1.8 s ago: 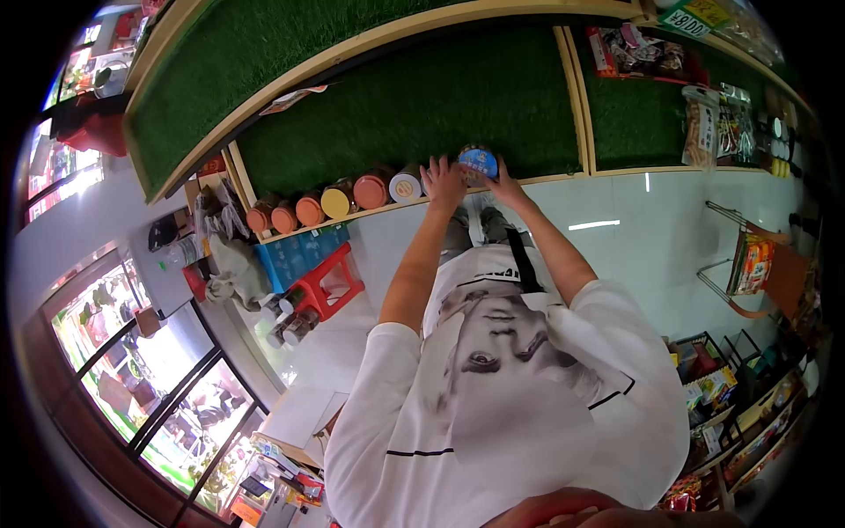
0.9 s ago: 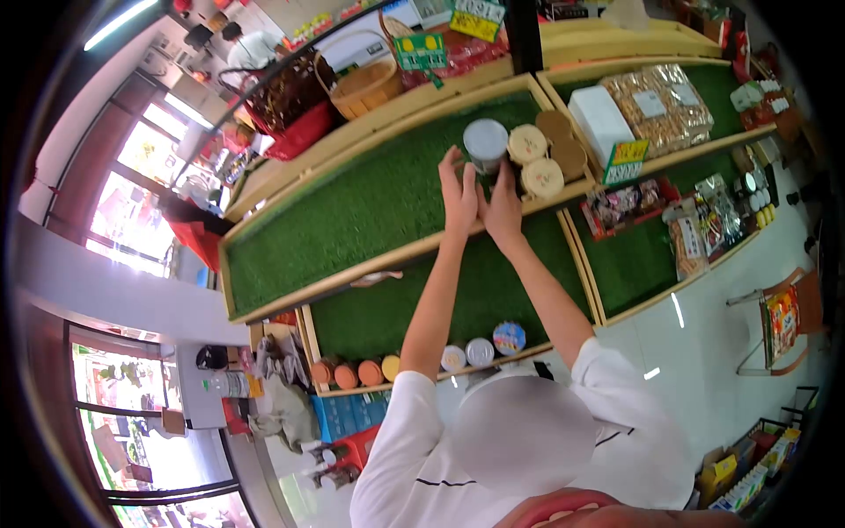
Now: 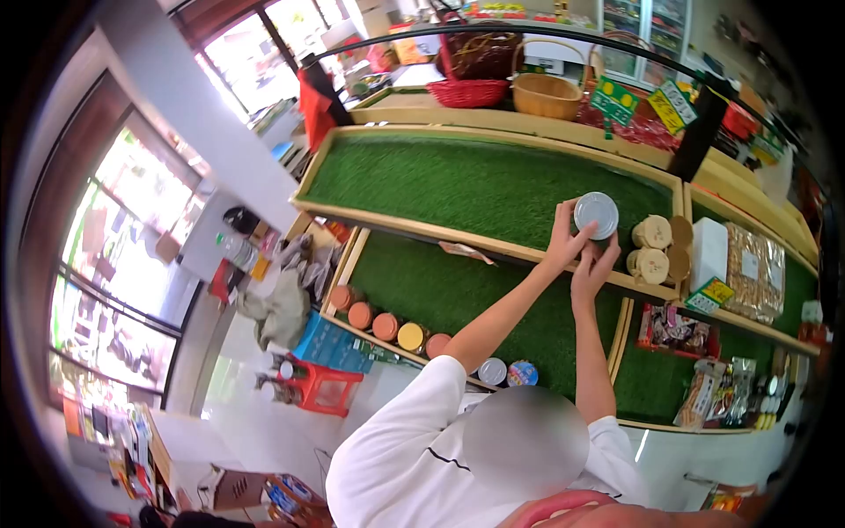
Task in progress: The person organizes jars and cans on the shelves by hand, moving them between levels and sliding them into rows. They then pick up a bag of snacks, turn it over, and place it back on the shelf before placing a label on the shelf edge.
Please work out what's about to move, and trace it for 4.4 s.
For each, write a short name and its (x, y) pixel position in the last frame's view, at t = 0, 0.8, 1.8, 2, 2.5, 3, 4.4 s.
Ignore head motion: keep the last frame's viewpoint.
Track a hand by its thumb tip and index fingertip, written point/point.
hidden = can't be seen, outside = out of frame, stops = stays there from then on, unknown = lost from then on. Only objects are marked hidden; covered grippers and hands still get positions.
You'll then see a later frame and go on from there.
clear can with silver lid: (595, 218) (534, 381) (547, 386) stops
left hand: (594, 224)/(582, 200) (533, 386)/(529, 371) (550, 396)/(558, 364) (552, 394)/(558, 364) (551, 395)/(557, 370) stops
right hand: (590, 243)/(612, 228) (545, 393)/(554, 375) (559, 385)/(565, 384) (559, 382)/(562, 381) (556, 390)/(558, 387) (555, 395)/(556, 391) (555, 395)/(555, 400)

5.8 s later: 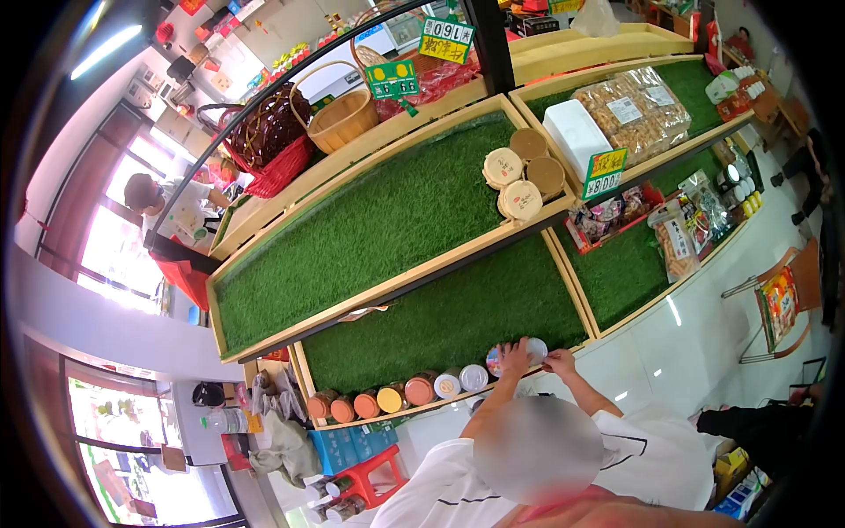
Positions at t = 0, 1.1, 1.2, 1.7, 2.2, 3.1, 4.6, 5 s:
left hand: (533, 356)/(525, 338) (532, 355)/(524, 338) (533, 356)/(525, 338) (531, 354)/(521, 337) (532, 354)/(521, 338) (534, 356)/(523, 337) (511, 224)/(502, 206) (509, 214)/(501, 197)
right hand: (543, 358)/(545, 356) (541, 358)/(548, 356) (541, 359)/(548, 356) (540, 357)/(547, 355) (541, 356)/(548, 354) (544, 354)/(545, 354) (533, 223)/(541, 201) (523, 207)/(534, 181)

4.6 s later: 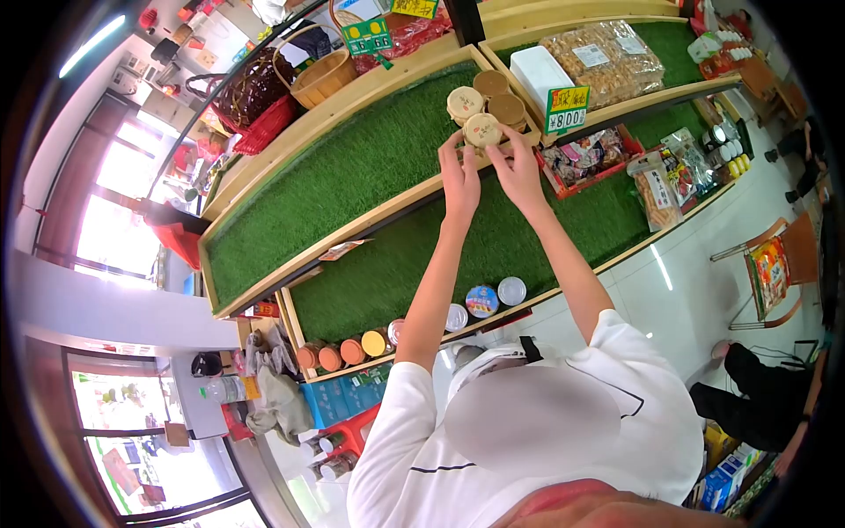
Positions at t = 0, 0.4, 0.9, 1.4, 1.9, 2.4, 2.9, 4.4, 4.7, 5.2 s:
jar with cream paper cover: (465, 104) (465, 104) (452, 109) (419, 136) (368, 243) (450, 319) (507, 357) (552, 278) stops
left hand: (470, 148)/(463, 134) (469, 141)/(462, 128) (435, 129)/(445, 120) (388, 156)/(409, 137) (351, 255)/(349, 233) (436, 334)/(428, 306) (492, 358)/(499, 340) (568, 276)/(547, 279) (566, 277)/(549, 282) (554, 272)/(540, 281)
right hand: (490, 147)/(499, 129) (480, 132)/(490, 109) (453, 124)/(452, 90) (419, 152)/(406, 123) (385, 271)/(356, 252) (455, 322)/(456, 306) (515, 329)/(496, 339) (548, 257)/(543, 280) (547, 260)/(544, 284) (549, 261)/(539, 276)

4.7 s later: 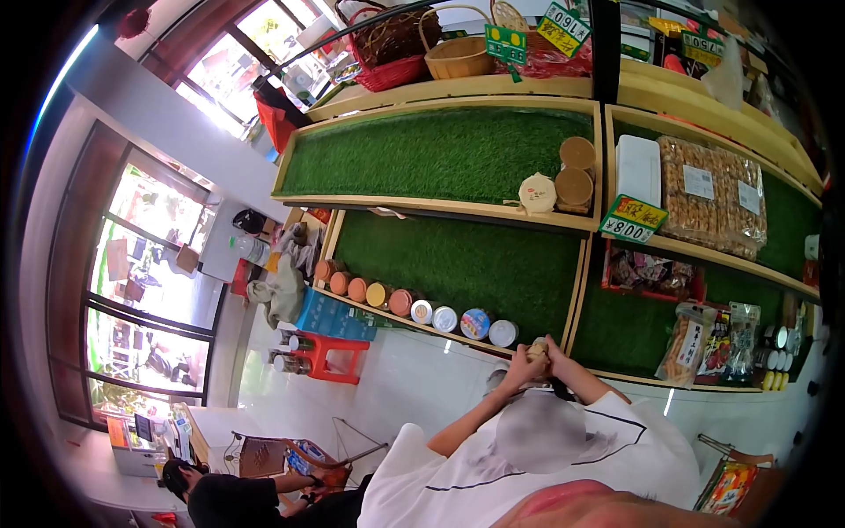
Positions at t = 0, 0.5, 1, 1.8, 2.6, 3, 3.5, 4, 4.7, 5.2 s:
jar with cream paper cover: (537, 351) (537, 345) (536, 343) (539, 339) (536, 335) (530, 342) (520, 342) stops
jar with cream paper cover: (537, 194) (537, 194) (537, 194) (537, 194) (537, 194) (537, 194) (537, 194) (537, 194) (537, 194) (517, 201)
left hand: (543, 358)/(530, 350) (539, 346)/(526, 344) (538, 343)/(526, 341) (541, 340)/(532, 340) (546, 342)/(527, 332) (541, 346)/(523, 335) (530, 343)/(512, 347) (519, 348)/(508, 355) (519, 349)/(510, 360) (505, 316)/(514, 321)
right hand: (546, 331)/(528, 348) (546, 334)/(529, 340) (541, 327)/(525, 340) (545, 327)/(531, 336) (541, 328)/(529, 336) (536, 334)/(523, 341) (528, 329)/(513, 343) (528, 330)/(526, 343) (523, 226)/(544, 200) (503, 229)/(509, 202)

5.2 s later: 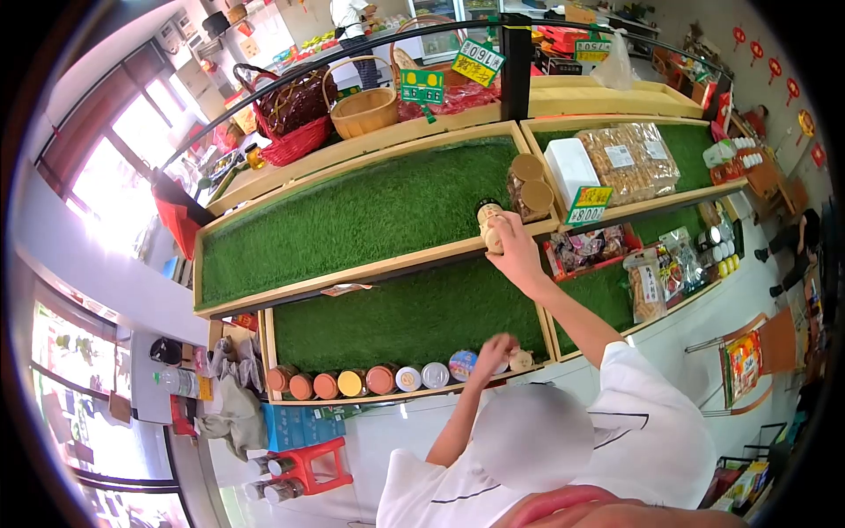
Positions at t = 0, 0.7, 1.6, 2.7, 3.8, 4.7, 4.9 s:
jar with cream paper cover: (492, 226) (532, 344) (548, 352) (538, 355) (543, 349) stops
clear jar with brown lid: (535, 199) (535, 199) (535, 199) (535, 199) (536, 196) (545, 302) (547, 310)
left hand: (508, 337)/(514, 339) (534, 335)/(539, 340) (546, 345)/(555, 354) (536, 347)/(544, 358) (521, 196)/(499, 191) (547, 314)/(523, 298) (544, 312)/(529, 304)
right hand: (491, 256)/(495, 227) (529, 372)/(550, 352) (546, 349)/(549, 355) (534, 345)/(534, 351) (538, 208)/(551, 184) (554, 315)/(556, 289) (548, 313)/(552, 294)

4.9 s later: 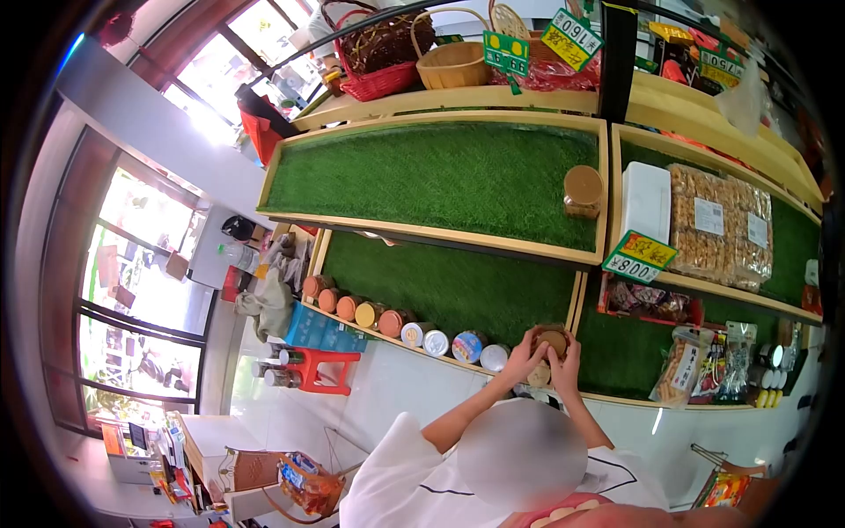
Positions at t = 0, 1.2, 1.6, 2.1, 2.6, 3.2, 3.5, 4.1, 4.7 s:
clear jar with brown lid: (582, 190) (582, 190) (582, 190) (582, 190) (582, 190) (580, 186) (545, 227) (513, 339) (521, 339)
left hand: (546, 344)/(540, 327) (548, 338)/(542, 324) (550, 340)/(539, 330) (548, 339)/(538, 331) (546, 347)/(538, 335) (563, 193)/(568, 179) (520, 237)/(526, 230) (514, 339)/(510, 327) (521, 335)/(514, 320)
right hand: (551, 347)/(567, 330) (549, 344)/(566, 334) (549, 345)/(559, 345) (547, 349)/(558, 349) (547, 352)/(557, 354) (571, 206)/(603, 186) (555, 256)/(574, 232) (520, 350)/(531, 340) (534, 347)/(547, 334)

